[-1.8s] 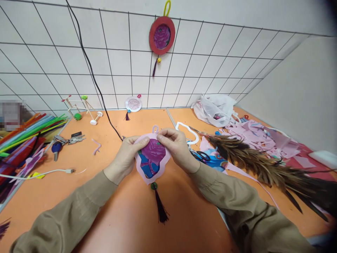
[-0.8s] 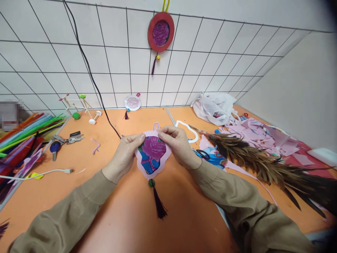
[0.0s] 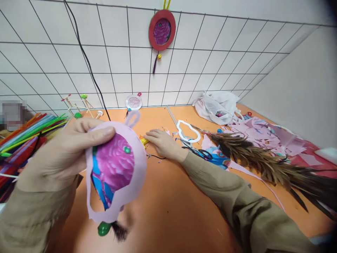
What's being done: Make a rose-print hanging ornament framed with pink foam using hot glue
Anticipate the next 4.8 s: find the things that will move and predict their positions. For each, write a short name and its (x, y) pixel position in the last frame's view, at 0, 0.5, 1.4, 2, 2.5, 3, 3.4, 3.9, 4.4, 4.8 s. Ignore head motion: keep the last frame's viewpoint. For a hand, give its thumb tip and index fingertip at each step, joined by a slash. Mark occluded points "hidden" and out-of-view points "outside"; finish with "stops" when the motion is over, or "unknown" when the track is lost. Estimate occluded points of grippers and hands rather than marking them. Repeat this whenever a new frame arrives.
rose-print ornament with tassel: (112, 167) (144, 155) (144, 149) (146, 152) (145, 151) (143, 146) (143, 148) (143, 151) (147, 150) (148, 150)
pink foam frame: (116, 172) (142, 159) (142, 151) (144, 152) (143, 152) (139, 146) (142, 150) (143, 153) (146, 150) (147, 150)
yellow hot glue gun: (145, 141) (158, 115) (171, 121) (169, 126) (169, 132) (170, 129) (172, 125) (176, 118) (174, 122) (172, 121)
left hand: (119, 132)/(112, 149) (149, 140)/(143, 154) (145, 131)/(145, 144) (148, 133)/(148, 145) (146, 132)/(147, 142) (142, 129)/(144, 138) (143, 129)/(143, 143) (144, 130)/(141, 144) (147, 133)/(141, 144) (148, 135)/(147, 136)
right hand: (151, 141)/(143, 139) (158, 126)/(157, 119) (155, 132)/(158, 126) (155, 134)/(155, 130) (153, 135)/(154, 136) (154, 136)/(153, 138) (157, 134)/(154, 131) (160, 129)/(158, 125) (160, 131)/(156, 127) (157, 132)/(157, 128)

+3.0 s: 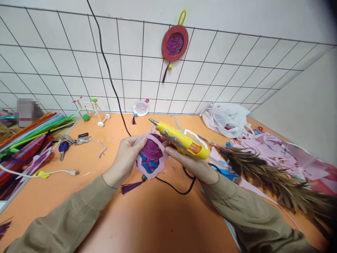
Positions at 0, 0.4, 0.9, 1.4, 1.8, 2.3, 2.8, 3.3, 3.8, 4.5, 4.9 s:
rose-print ornament with tassel: (151, 155) (151, 157) (151, 159) (155, 160) (156, 159) (157, 158) (166, 143) (171, 142) (171, 146) (152, 146) (149, 149)
pink foam frame: (151, 156) (153, 160) (153, 164) (157, 160) (158, 160) (159, 159) (139, 141) (132, 158) (127, 172) stops
yellow hot glue gun: (181, 140) (183, 136) (188, 129) (185, 132) (183, 131) (186, 130) (201, 122) (212, 120) (215, 122) (207, 134) (202, 129)
left hand: (152, 137)/(152, 146) (153, 137)/(150, 151) (153, 138)/(148, 152) (156, 141)/(149, 152) (158, 143)/(155, 144) (155, 143)/(151, 132) (138, 129)/(139, 132) (139, 163)/(140, 168) (154, 142)/(151, 126) (156, 136)/(153, 141) (147, 135)/(151, 134)
right hand: (164, 146)/(162, 147) (166, 144)/(164, 139) (170, 138)/(167, 134) (169, 140)/(166, 136) (166, 141)/(166, 137) (169, 139)/(167, 135) (181, 129)/(177, 120) (187, 128)/(184, 115) (188, 130)/(185, 118) (182, 140)/(178, 130) (181, 137)/(175, 128)

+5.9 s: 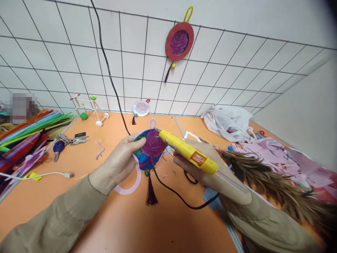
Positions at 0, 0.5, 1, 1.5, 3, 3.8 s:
right hand: (171, 155)/(179, 160) (170, 158)/(178, 162) (170, 158)/(183, 163) (174, 156)/(185, 163) (177, 158)/(185, 165) (179, 158)/(190, 165)

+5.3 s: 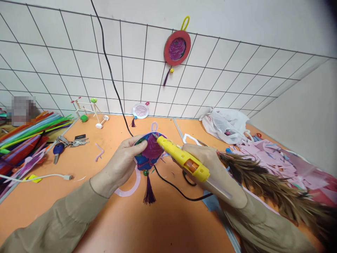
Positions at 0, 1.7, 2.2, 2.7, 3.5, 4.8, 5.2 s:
rose-print ornament with tassel: (150, 150) (112, 172) (98, 211) (106, 211) (152, 151) (189, 191) (186, 187)
pink foam frame: (126, 181) (126, 181) (126, 181) (121, 188) (185, 160) (171, 175) (169, 167)
yellow hot glue gun: (183, 157) (164, 153) stops
left hand: (154, 140)/(155, 150) (102, 143)/(91, 155) (107, 188)/(108, 190) (124, 192)/(123, 196) (155, 141)/(149, 150) (189, 160)/(194, 169) (190, 165)/(184, 173)

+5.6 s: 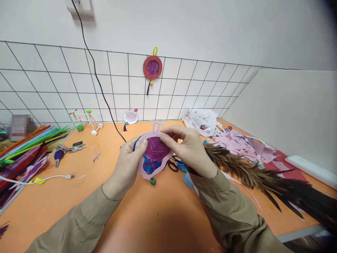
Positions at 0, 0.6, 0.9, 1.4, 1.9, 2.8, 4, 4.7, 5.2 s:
rose-print ornament with tassel: (154, 154) (152, 153) (153, 153) (125, 138) (140, 145) (148, 150) (151, 151) (148, 147) (149, 147)
pink foam frame: (155, 156) (153, 154) (150, 159) (163, 130) hidden (149, 154) (152, 156) (149, 153) (151, 164)
left hand: (152, 137)/(154, 143) (149, 136)/(149, 138) (148, 134)/(151, 145) (117, 124)/(124, 129) (131, 129)/(139, 139) (147, 134)/(150, 145) (153, 143)/(144, 135) (139, 131)/(139, 148) (144, 132)/(142, 151)
right hand: (159, 135)/(156, 136) (160, 133)/(157, 135) (166, 129)/(160, 134) (179, 123)/(173, 124) (145, 152)/(141, 153) (156, 139)/(149, 138) (156, 137)/(154, 133) (159, 136)/(159, 136) (162, 139)/(162, 138)

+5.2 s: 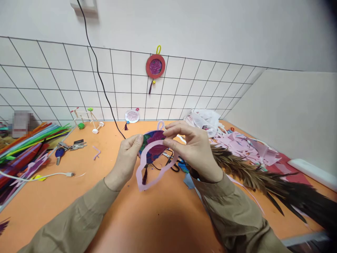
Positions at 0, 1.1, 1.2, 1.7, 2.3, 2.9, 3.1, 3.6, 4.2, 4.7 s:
rose-print ornament with tassel: (152, 147) (150, 146) (151, 146) (153, 149) (154, 151) (155, 151) (155, 152) (155, 153) (157, 154) (157, 155)
pink foam frame: (156, 164) (152, 151) (152, 151) (154, 151) (155, 153) (156, 153) (156, 153) (156, 153) (157, 154) (158, 156)
left hand: (147, 131)/(144, 150) (141, 132)/(141, 151) (140, 132)/(140, 152) (140, 131)/(141, 152) (139, 131)/(142, 153) (137, 133)/(142, 152) (138, 134)/(143, 151) (137, 134)/(143, 152) (138, 135)/(144, 152) (139, 136)/(143, 154)
right hand: (164, 139)/(165, 137) (162, 136)/(159, 136) (162, 136)/(160, 138) (164, 134)/(167, 140) (160, 134)/(165, 139) (163, 134)/(167, 140) (163, 134)/(167, 140) (164, 135)/(169, 140) stops

